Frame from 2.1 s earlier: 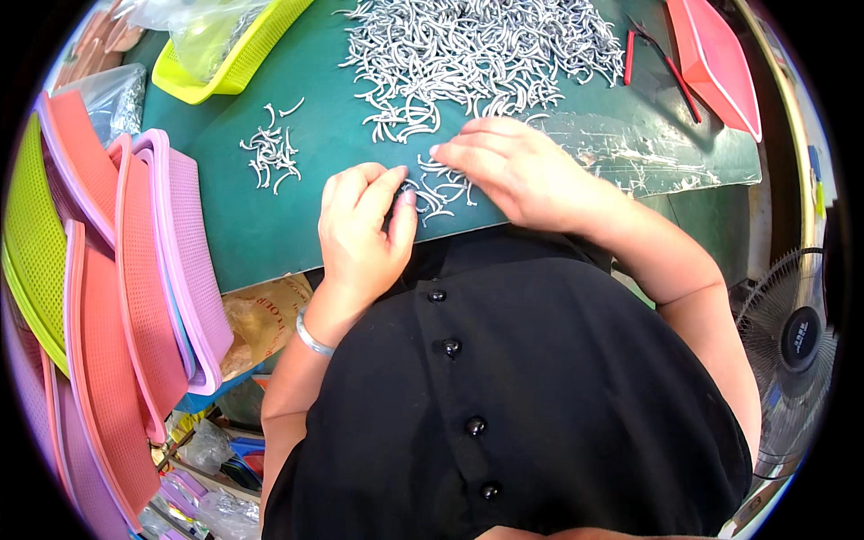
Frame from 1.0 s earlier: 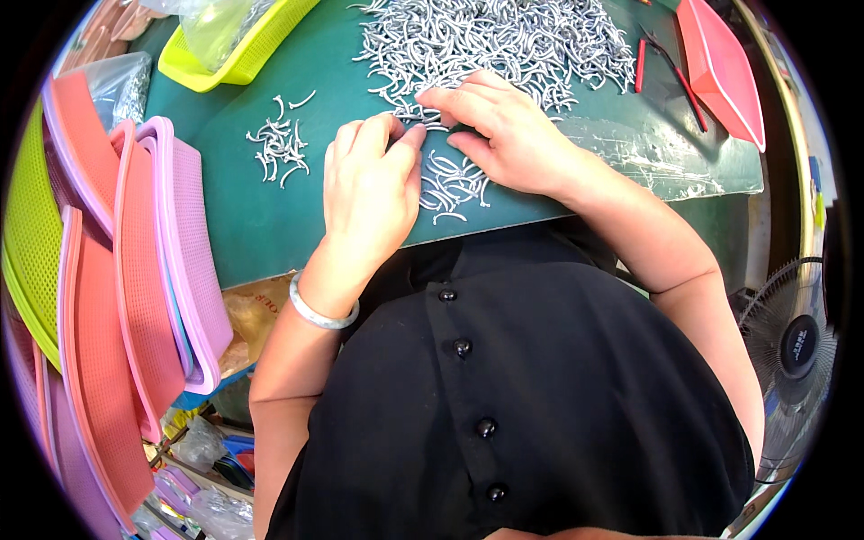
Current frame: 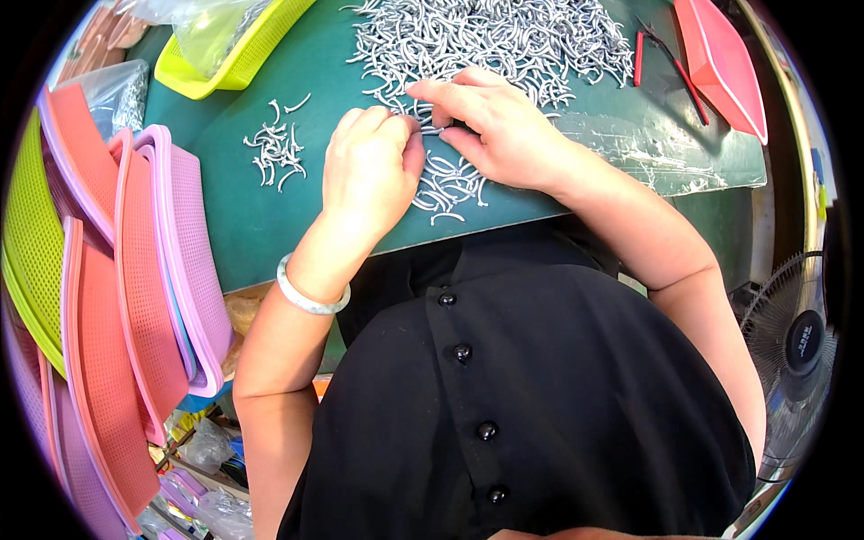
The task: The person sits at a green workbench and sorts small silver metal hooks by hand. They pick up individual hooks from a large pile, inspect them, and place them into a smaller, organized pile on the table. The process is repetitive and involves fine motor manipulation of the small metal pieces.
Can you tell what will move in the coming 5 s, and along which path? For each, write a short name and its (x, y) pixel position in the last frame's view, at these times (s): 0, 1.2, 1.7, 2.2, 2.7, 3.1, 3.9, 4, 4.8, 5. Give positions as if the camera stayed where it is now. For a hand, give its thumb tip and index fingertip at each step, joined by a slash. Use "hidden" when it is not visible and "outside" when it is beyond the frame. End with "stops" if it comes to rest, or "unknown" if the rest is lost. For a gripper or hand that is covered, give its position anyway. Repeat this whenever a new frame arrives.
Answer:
left hand: (415, 138)/(413, 131) (417, 162)/(428, 153) (424, 130)/(423, 113) (415, 127)/(415, 120) (417, 156)/(419, 145) (419, 154)/(411, 141) (415, 154)/(419, 148) (411, 152)/(417, 144) (402, 160)/(417, 149) (374, 119)/(384, 108)
right hand: (450, 129)/(410, 89) (472, 120)/(435, 76) (470, 113)/(437, 62) (469, 113)/(429, 68) (459, 121)/(423, 77) (454, 117)/(420, 79) (451, 122)/(417, 79) (447, 117)/(416, 79) (443, 128)/(406, 82) (424, 120)/(396, 82)

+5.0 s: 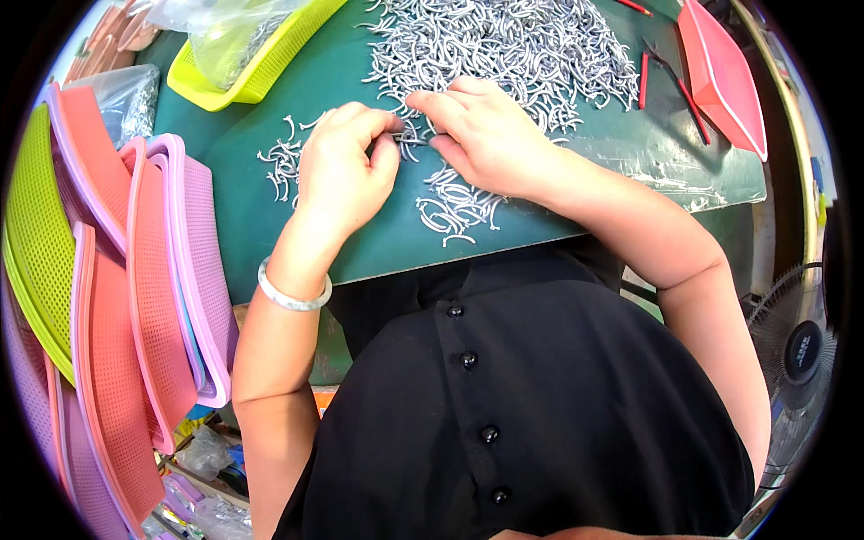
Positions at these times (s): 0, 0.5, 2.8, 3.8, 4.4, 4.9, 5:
small curved silver hook: hidden (437, 135) (444, 158) hidden hidden hidden hidden
small curved silver hook: hidden hidden (423, 131) (434, 149) hidden hidden hidden
left hand: (388, 139)/(398, 129) (424, 145)/(426, 129) (411, 148)/(410, 129) (421, 162)/(421, 142) (375, 155)/(382, 131) (382, 151)/(379, 125) (381, 151)/(379, 133)
right hand: (436, 142)/(410, 103) (459, 133)/(430, 97) (459, 134)/(420, 105) (453, 143)/(403, 105) (454, 154)/(405, 121) (425, 136)/(386, 102) (426, 133)/(385, 100)

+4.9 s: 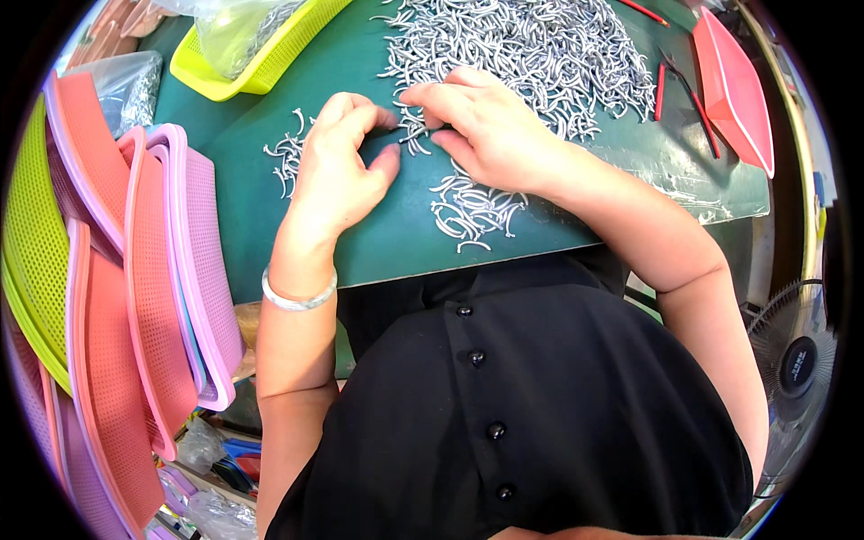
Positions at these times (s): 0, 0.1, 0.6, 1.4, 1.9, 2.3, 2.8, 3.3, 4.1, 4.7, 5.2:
left hand: (394, 151)/(392, 123) (393, 150)/(391, 132) (410, 157)/(407, 138) (425, 165)/(420, 163) (397, 158)/(407, 148) (406, 156)/(404, 149) (422, 167)/(421, 152) (416, 175)/(417, 152) (407, 163)/(408, 144) (412, 164)/(412, 145) (402, 166)/(405, 150)
right hand: (439, 137)/(401, 101) (440, 134)/(400, 98) (444, 142)/(403, 111) (475, 148)/(422, 114) (458, 138)/(415, 119) (451, 138)/(403, 105) (445, 137)/(403, 102) (448, 137)/(410, 101) (455, 141)/(411, 114) (444, 144)/(398, 100) (441, 137)/(395, 103)

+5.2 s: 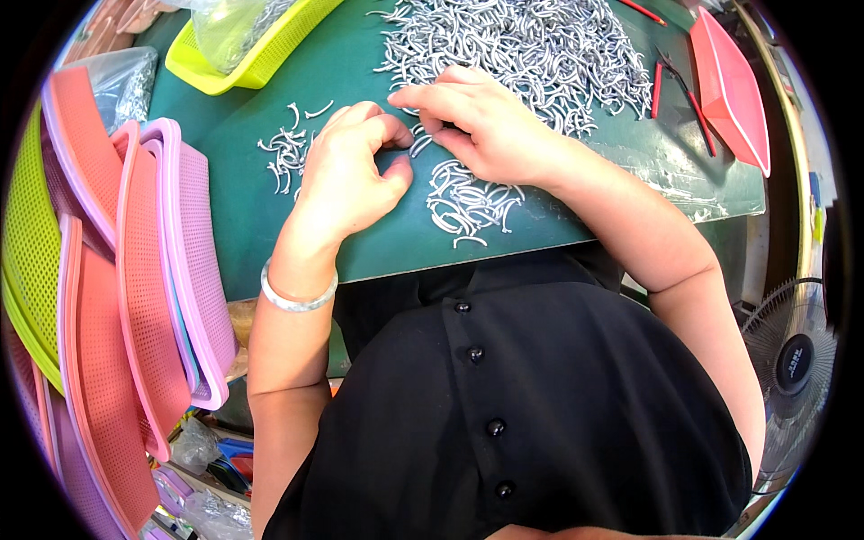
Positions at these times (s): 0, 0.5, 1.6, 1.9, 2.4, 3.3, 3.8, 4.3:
small curved silver hook: hidden (421, 143) (421, 148) (424, 160) hidden hidden hidden hidden
left hand: (399, 160)/(402, 144) (404, 164)/(405, 143) (399, 162)/(406, 145) (402, 169)/(410, 152) (407, 156)/(411, 134) (414, 152)/(411, 141) (408, 139)/(406, 132) (412, 134)/(406, 129)
right hand: (439, 131)/(393, 97) (461, 148)/(405, 113) (437, 137)/(402, 112) (448, 144)/(404, 114) (454, 131)/(409, 98) (452, 131)/(407, 92) (455, 137)/(413, 85) (451, 133)/(419, 82)

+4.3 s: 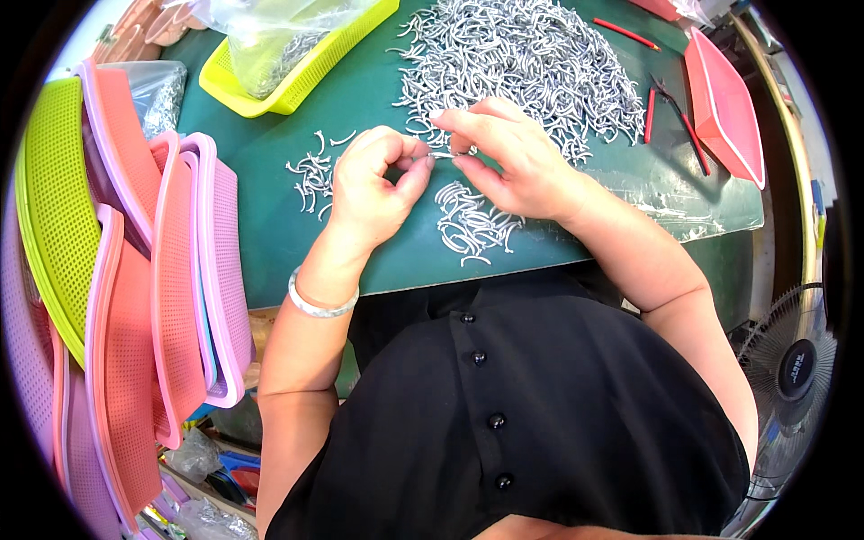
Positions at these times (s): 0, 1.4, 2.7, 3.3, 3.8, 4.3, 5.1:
left hand: (424, 164)/(420, 159) (419, 166)/(417, 165) (421, 175)/(421, 164) (423, 169)/(421, 164) (429, 178)/(427, 175) (434, 179)/(431, 167) (329, 185)/(326, 173)
right hand: (459, 163)/(432, 118) (492, 123)/(472, 80) (478, 143)/(444, 123) (467, 152)/(433, 128) (468, 150)/(437, 125) (464, 161)/(430, 137) (482, 157)/(445, 130)

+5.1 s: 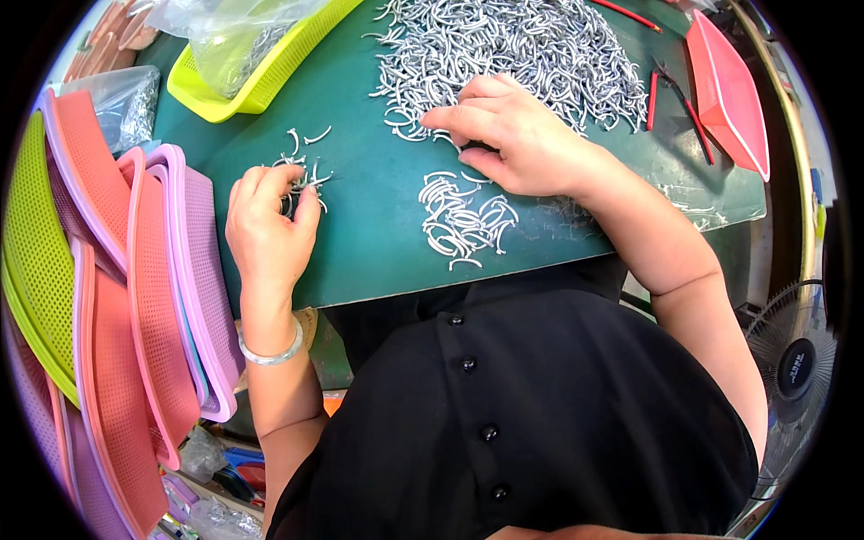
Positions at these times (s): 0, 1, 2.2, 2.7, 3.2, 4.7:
left hand: (305, 188)/(301, 176) (415, 163)/(415, 160) (430, 161)/(427, 150) (420, 169)/(422, 157) (417, 172)/(429, 163) (420, 169)/(420, 158)
right hand: (469, 148)/(426, 122) (475, 130)/(424, 97) (452, 137)/(412, 109) (455, 139)/(414, 113) (466, 160)/(417, 132) (463, 154)/(413, 121)

